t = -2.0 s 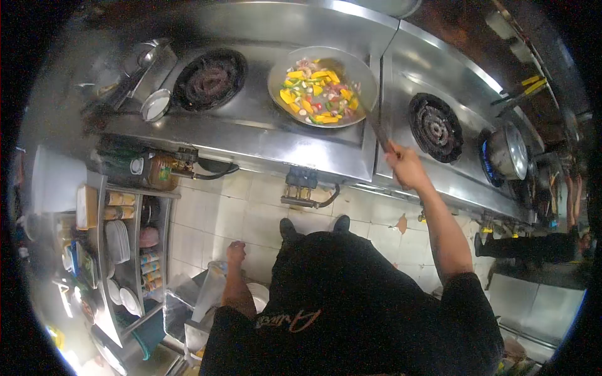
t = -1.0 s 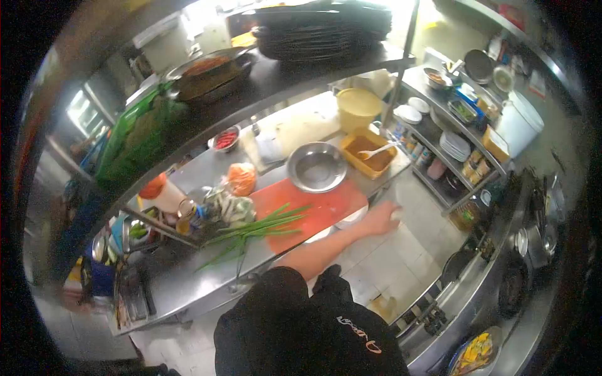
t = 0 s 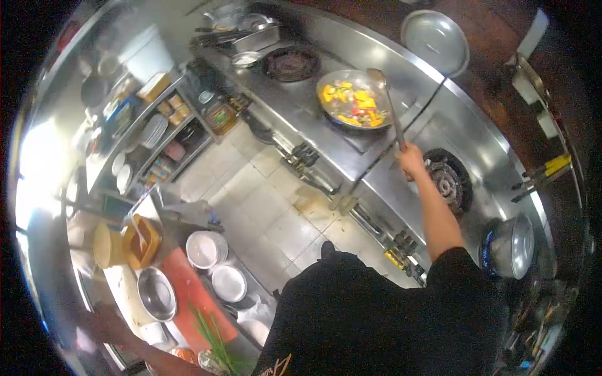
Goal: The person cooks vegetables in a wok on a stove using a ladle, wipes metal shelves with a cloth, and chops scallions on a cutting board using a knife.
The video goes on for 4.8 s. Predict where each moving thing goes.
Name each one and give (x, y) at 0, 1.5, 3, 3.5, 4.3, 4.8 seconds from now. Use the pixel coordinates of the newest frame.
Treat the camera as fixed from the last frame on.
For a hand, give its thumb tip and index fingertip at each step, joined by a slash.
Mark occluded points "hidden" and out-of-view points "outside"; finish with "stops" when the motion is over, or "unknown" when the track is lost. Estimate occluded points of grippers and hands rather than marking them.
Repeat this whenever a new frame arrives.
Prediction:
long steel ladle with wooden handle: (393, 115) (390, 120) (400, 117) (398, 112) (381, 127) (358, 117)
left hand: (89, 305)/(76, 308) (90, 295)/(72, 301) (89, 292)/(72, 301) (175, 212)/(158, 205) (229, 197)/(228, 189) (203, 182)/(205, 177)
right hand: (396, 154)/(398, 146) (408, 151)/(406, 141) (409, 148)/(408, 140) (435, 142)/(427, 127) (369, 173)/(382, 164) (341, 148)/(352, 145)

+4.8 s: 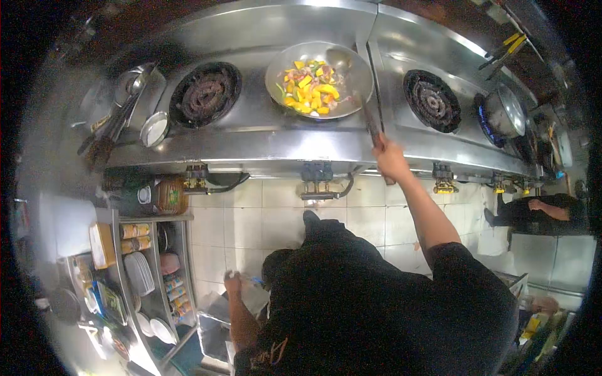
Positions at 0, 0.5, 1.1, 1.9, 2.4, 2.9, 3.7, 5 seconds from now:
long steel ladle with wooden handle: (363, 107) (327, 99) (335, 116) (268, 121) (268, 103) (281, 97) (286, 91) (312, 102)
left hand: (238, 275)/(233, 269) (204, 252)/(203, 248) (199, 228)/(200, 225) (169, 201)/(170, 200) (157, 209)/(160, 211) (162, 195)/(170, 197) (166, 198)/(171, 199) (168, 207)/(172, 208)
right hand: (375, 151)/(377, 139) (357, 148)/(360, 127) (344, 182)/(357, 162) (253, 168)/(270, 159) (263, 150)/(276, 128) (271, 148)/(289, 134) (293, 141)/(302, 126) (293, 143)/(307, 138)

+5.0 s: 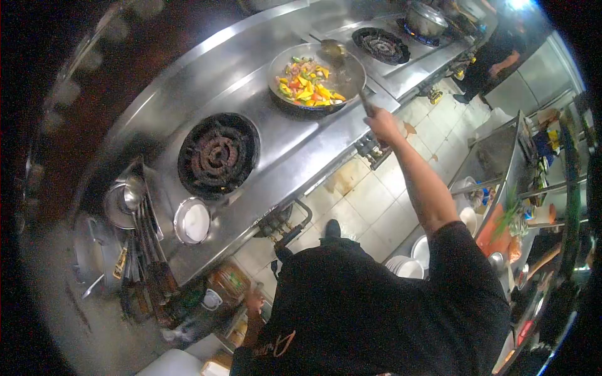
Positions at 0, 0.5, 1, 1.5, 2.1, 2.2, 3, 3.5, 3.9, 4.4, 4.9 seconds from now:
long steel ladle with wooden handle: (357, 85) (364, 92) (363, 89) (357, 109) (368, 82) (381, 80) (344, 89) (381, 100) (359, 99) (362, 104) (362, 104)
long steel ladle with black handle: hidden hidden hidden hidden hidden hidden hidden hidden (146, 242) (139, 248) (92, 255)
left hand: (250, 286)/(255, 285) (243, 282)/(247, 281) (243, 277)/(249, 278) (248, 284)/(254, 284) (256, 285)/(263, 281) (261, 284)/(268, 281) (248, 278)/(248, 272) (210, 286)/(200, 285) (180, 282)/(172, 292) (161, 285)/(146, 286) (66, 297)/(71, 295)
right hand: (366, 121)/(369, 113) (419, 141)/(407, 117) (378, 125)/(379, 109) (384, 151)/(381, 138) (417, 103)/(400, 88) (436, 108)/(418, 89) (398, 112)/(383, 98) (433, 138)/(424, 117) (388, 135)/(384, 118) (347, 151)/(345, 130) (264, 235)/(256, 217)

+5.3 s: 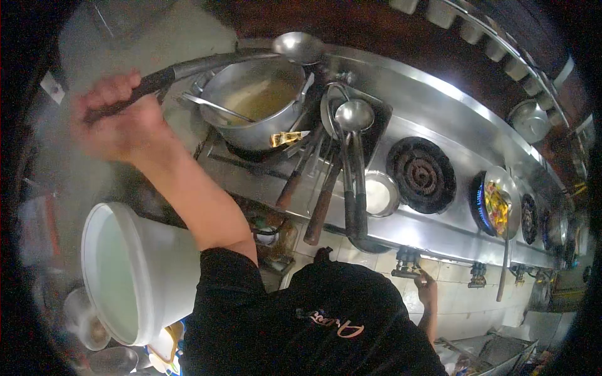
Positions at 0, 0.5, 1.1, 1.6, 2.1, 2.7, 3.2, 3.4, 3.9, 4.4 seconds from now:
long steel ladle with black handle: (202, 65) (226, 97) (232, 96) (225, 99) (197, 74) (279, 49) (481, 140) (503, 170) (540, 208) (541, 170)
left hand: (85, 104)/(100, 110) (176, 76)/(181, 83) (184, 75)/(188, 81) (164, 89)/(169, 95) (114, 86)/(123, 90) (148, 25)/(155, 28) (507, 115)/(506, 134) (532, 148)/(529, 161) (568, 212)/(562, 217) (575, 176)/(567, 183)
right hand: (419, 281)/(424, 271) (406, 307)/(407, 301) (402, 309)/(402, 304) (398, 307)/(398, 303) (400, 303)/(396, 301) (410, 326)/(410, 322) (405, 349)/(405, 348) (402, 355)/(402, 353) (394, 364)/(392, 362) (396, 355)/(397, 353)

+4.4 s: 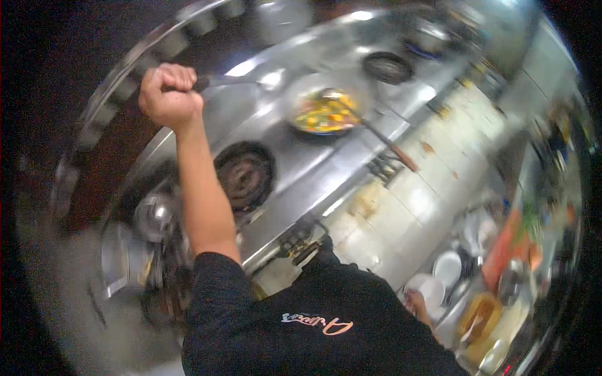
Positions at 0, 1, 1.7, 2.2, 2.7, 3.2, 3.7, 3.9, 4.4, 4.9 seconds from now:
long steel ladle with black handle: (224, 81) (97, 288) (106, 285) (106, 291) (78, 285) (106, 209) (254, 104) (312, 113) (170, 138) (137, 261)
left hand: (157, 76)/(170, 89) (80, 300)/(84, 302) (88, 297)/(92, 298) (90, 312)/(94, 312) (66, 318)/(69, 315) (60, 258)/(65, 256) (197, 88)/(205, 95) (322, 107)/(316, 114) (130, 182)/(143, 188) (110, 303)/(116, 301)
right hand: (405, 294)/(404, 291) (337, 264)/(336, 264) (338, 273)/(339, 273) (339, 281)/(340, 280) (358, 273)/(356, 272) (383, 290)/(383, 290) (400, 303)/(399, 302) (387, 312)/(386, 310) (399, 294)/(399, 290) (401, 225)/(408, 213)

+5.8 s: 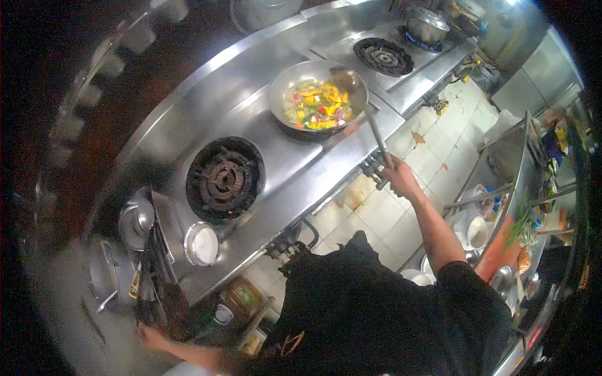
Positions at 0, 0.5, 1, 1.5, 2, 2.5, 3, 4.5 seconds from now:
long steel ladle with wooden handle: (373, 128) (413, 130) (388, 132) (393, 128) (369, 128) (357, 136) (382, 119) (307, 163)
long steel ladle with black handle: (144, 268) (153, 275) (153, 275) (153, 275) (153, 275) (153, 275) (153, 275) (130, 273)
left hand: (140, 322)/(140, 326) (169, 339)/(163, 348) (167, 326)/(161, 344) (165, 319)/(154, 334) (262, 254)/(252, 247) (282, 255)/(279, 248) (287, 262)/(283, 257) (123, 296)/(115, 290)
right hand: (386, 172)/(387, 163) (464, 164)/(456, 147) (439, 166)/(432, 151) (437, 166)/(433, 151) (408, 179)/(404, 164) (390, 182)/(385, 172) (401, 164)/(399, 150) (281, 251)/(275, 233)

